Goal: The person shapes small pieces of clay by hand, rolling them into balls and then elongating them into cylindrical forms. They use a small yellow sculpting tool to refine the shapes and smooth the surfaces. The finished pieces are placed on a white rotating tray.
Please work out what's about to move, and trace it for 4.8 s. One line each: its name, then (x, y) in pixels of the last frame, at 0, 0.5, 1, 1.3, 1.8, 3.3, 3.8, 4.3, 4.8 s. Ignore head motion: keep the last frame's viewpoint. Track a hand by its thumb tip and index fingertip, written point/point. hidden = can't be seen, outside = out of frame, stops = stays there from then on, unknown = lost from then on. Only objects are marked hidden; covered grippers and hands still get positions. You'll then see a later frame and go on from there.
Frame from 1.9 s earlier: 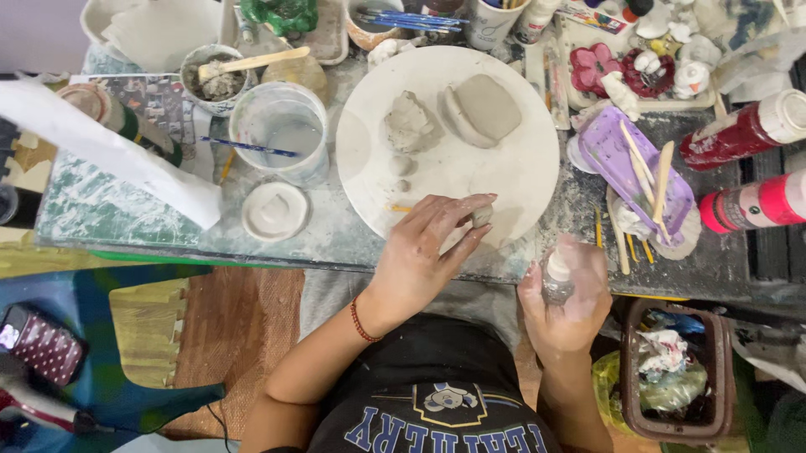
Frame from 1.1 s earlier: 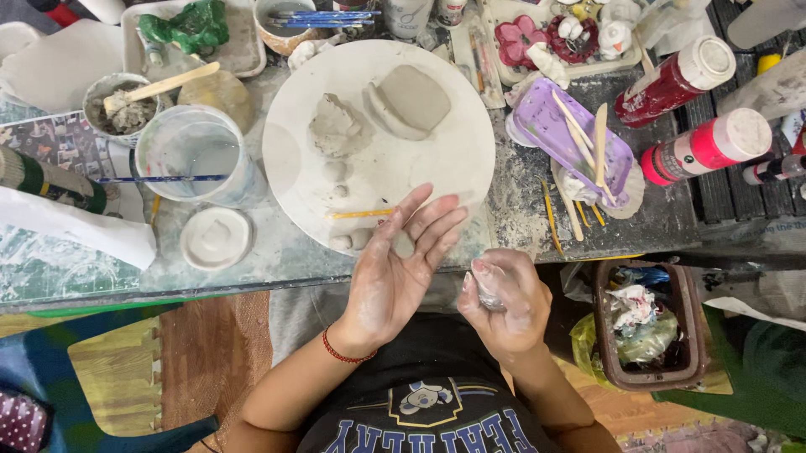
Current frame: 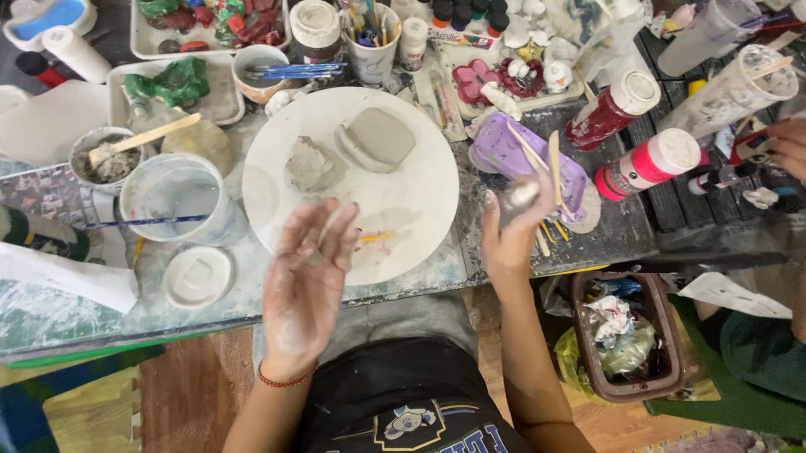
yellow sculpting tool: (374, 238) (374, 238) (323, 238) (330, 235) (311, 253) hidden hidden hidden hidden
cup of clay slip with wooden stick: (106, 159) (106, 159) (106, 159) (106, 159) (106, 159) (53, 177) outside outside outside
printed paper sheet: (53, 237) (53, 237) (53, 237) (53, 237) (53, 237) (8, 292) (60, 261) (89, 251) (58, 267)
left hand: (298, 248)/(312, 205) (250, 252)/(253, 203) (244, 242)/(257, 231) (301, 242)/(287, 216) (288, 261)/(307, 246) outside (14, 375)/outside (10, 350)/outside outside
right hand: (493, 199)/(546, 171) (375, 235)/(367, 214) (357, 242)/(360, 224) (362, 237)/(364, 222) (370, 234)/(363, 218) (111, 200)/(48, 123) outside (29, 320)/outside (29, 248)/outside

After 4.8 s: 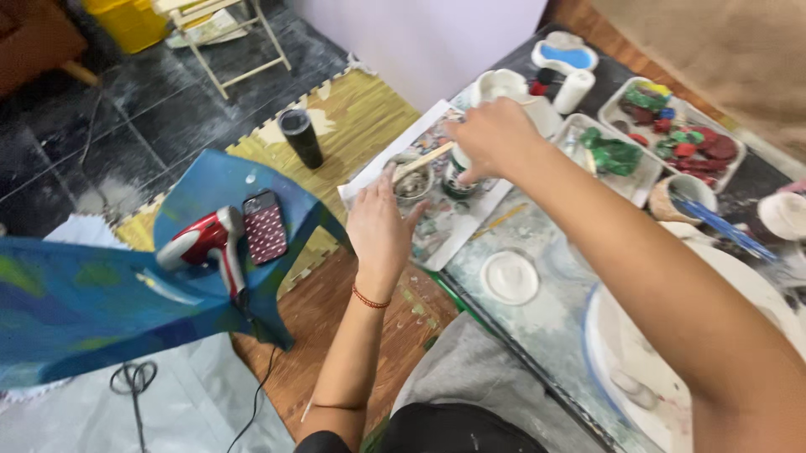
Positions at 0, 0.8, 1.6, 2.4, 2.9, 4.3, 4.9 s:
yellow sculpting tool: hidden hidden hidden hidden hidden (761, 423) outside
flattened oval clay piece: hidden hidden hidden hidden hidden (623, 374) (626, 405)
green bottle with white lid: (462, 172) (762, 144) outside outside outside hidden hidden
printed paper sheet: (426, 189) (405, 161) stops
left hand: (427, 203)/(387, 162) (705, 214)/(691, 149) outside outside outside (613, 398)/(645, 339) (617, 420)/(649, 393)
right hand: (467, 184)/(460, 130) (729, 187)/outside outside outside outside (732, 425)/(701, 406) (686, 441)/(723, 439)

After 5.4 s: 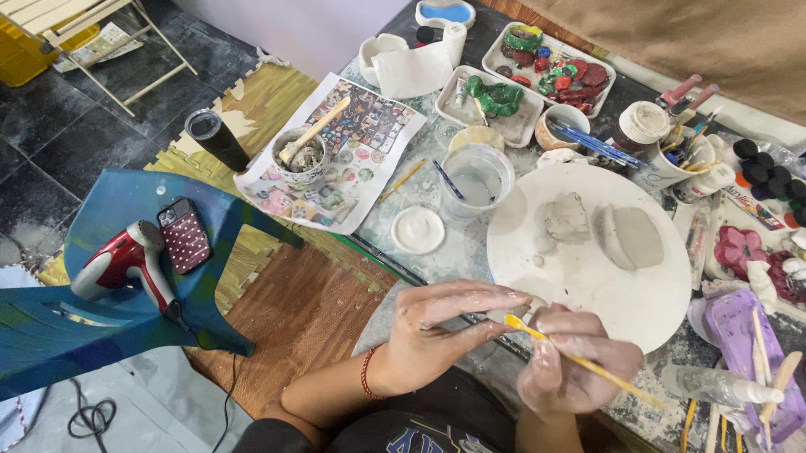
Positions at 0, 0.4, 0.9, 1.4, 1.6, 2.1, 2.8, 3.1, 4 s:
yellow sculpting tool: (584, 361) (594, 353) (556, 201) (514, 159) (601, 269) (594, 322) (597, 354) (597, 348) (599, 331)
flattened oval clay piece: (502, 316) (505, 315) (446, 229) (448, 211) (470, 246) (499, 292) (502, 298) (505, 304) (509, 312)
left hand: (504, 331)/(518, 298) (505, 330)/(518, 299) (452, 242)/(452, 210) (451, 227)/(453, 194) (475, 265)/(481, 227) (504, 313)/(515, 278) (501, 317)/(512, 282) (503, 325)/(513, 288) (508, 328)/(524, 295)
right hand: (552, 345)/(577, 339) (560, 338)/(591, 334) (533, 206)/(541, 198) (495, 176)/(501, 166) (588, 259)/(588, 248) (571, 318)/(588, 309) (570, 338)/(585, 331) (576, 332)/(590, 326) (588, 326)/(598, 321)

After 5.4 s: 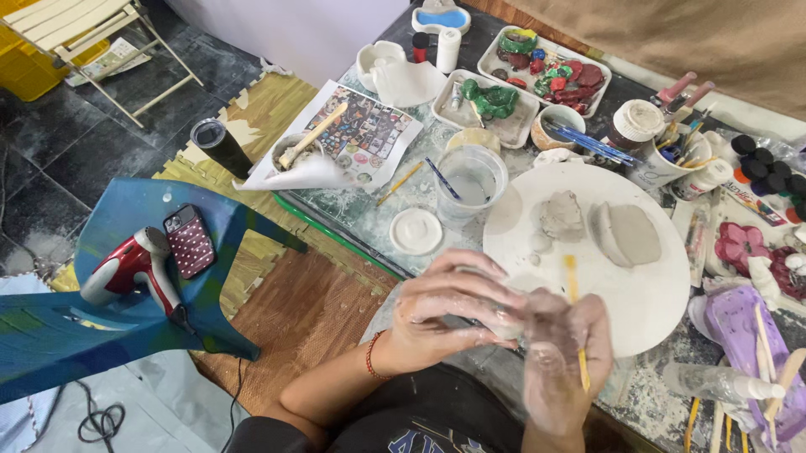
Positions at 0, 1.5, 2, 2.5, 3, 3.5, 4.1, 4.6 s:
yellow sculpting tool: (577, 322) (546, 322) (559, 327) (552, 325) (626, 374) (615, 390) (584, 382) (606, 362)
flattened oval clay piece: (506, 323) (508, 362) (515, 367) (518, 371) (506, 355) (509, 339) (512, 335) (505, 325)
left hand: (500, 343)/(506, 318) (485, 374)/(500, 353) (486, 377)/(501, 355) (489, 383)/(515, 350) (484, 364)/(499, 345) (493, 351)/(511, 329) (492, 349)/(511, 329) (496, 330)/(503, 320)
right hand: (553, 325)/(568, 336) (533, 371)/(545, 356) (528, 379)/(549, 352) (514, 368)/(544, 353) (670, 440)/(626, 380) (606, 401)/(597, 378) (579, 381)/(597, 361) (584, 346)/(599, 342)

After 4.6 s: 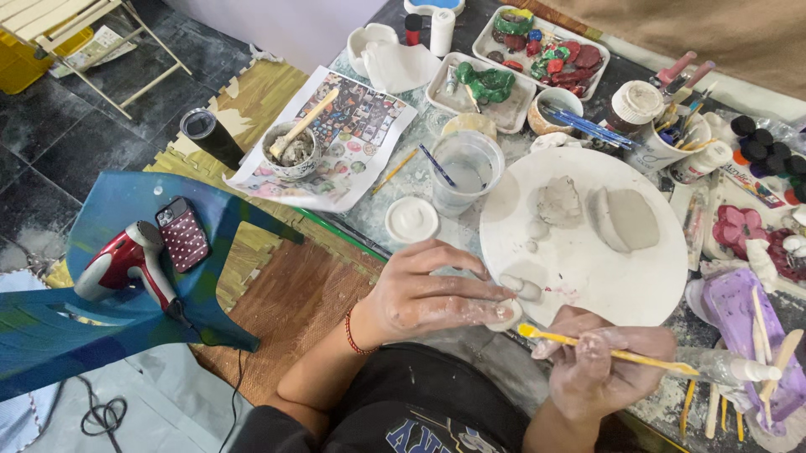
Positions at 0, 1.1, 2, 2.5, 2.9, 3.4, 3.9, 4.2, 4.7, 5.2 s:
yellow sculpting tool: (607, 351) (569, 347) (584, 323) (561, 323) (564, 302) (552, 301) (575, 309) (569, 319) (600, 342) (599, 331)
flattened oval clay piece: (504, 316) (502, 308) (486, 320) (478, 310) (472, 311) (478, 316) (498, 312) (496, 311) (514, 295) (521, 316)
left hand: (494, 321)/(502, 311) (487, 324)/(498, 302) (468, 329)/(482, 309) (463, 319)/(475, 299) (455, 320)/(469, 300) (460, 323)/(474, 305) (483, 319)/(498, 295) (479, 315)/(498, 285) (506, 304)/(535, 273) (508, 314)/(537, 306)
right hand: (584, 336)/(600, 331) (563, 348)/(581, 335) (580, 319)/(585, 311) (555, 315)/(560, 309) (555, 295)/(558, 293) (552, 289)/(553, 293) (525, 327)/(551, 328) (516, 328)/(549, 337) (521, 323)/(558, 344) (533, 333)/(564, 344)

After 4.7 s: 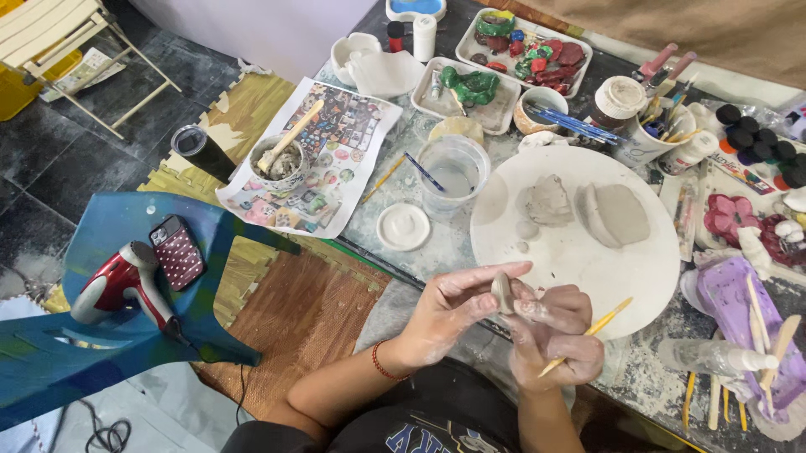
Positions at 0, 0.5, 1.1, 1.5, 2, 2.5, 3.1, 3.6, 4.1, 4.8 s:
yellow sculpting tool: (586, 336) (585, 325) (591, 336) (613, 375) (655, 297) (612, 244) (612, 244) (612, 244) hidden hidden
flattened oval clay piece: (504, 293) (511, 314) (522, 326) (532, 318) (501, 278) (487, 264) (490, 257) (501, 274) (488, 263) (483, 265)
tiny clay ball: (523, 247) (523, 247) (523, 247) (523, 247) (523, 247) (523, 247) (527, 247) (567, 269) hidden hidden
left hand: (495, 303)/(523, 271) (497, 313)/(526, 303) (510, 321)/(527, 318) (530, 334)/(549, 294) (493, 294)/(500, 265) (485, 282)/(487, 241) (488, 275)/(491, 237) (494, 292)/(505, 254) (484, 279)/(492, 245) (479, 280)/(488, 244)
right hand: (513, 320)/(550, 340) (525, 330)/(557, 340) (529, 340)/(560, 352) (541, 346)/(568, 369) (635, 304)/(628, 289) (577, 287)/(590, 250) (536, 257)/(535, 241) (572, 271)/(584, 260) (521, 207)/(523, 194) (467, 164)/(468, 168)

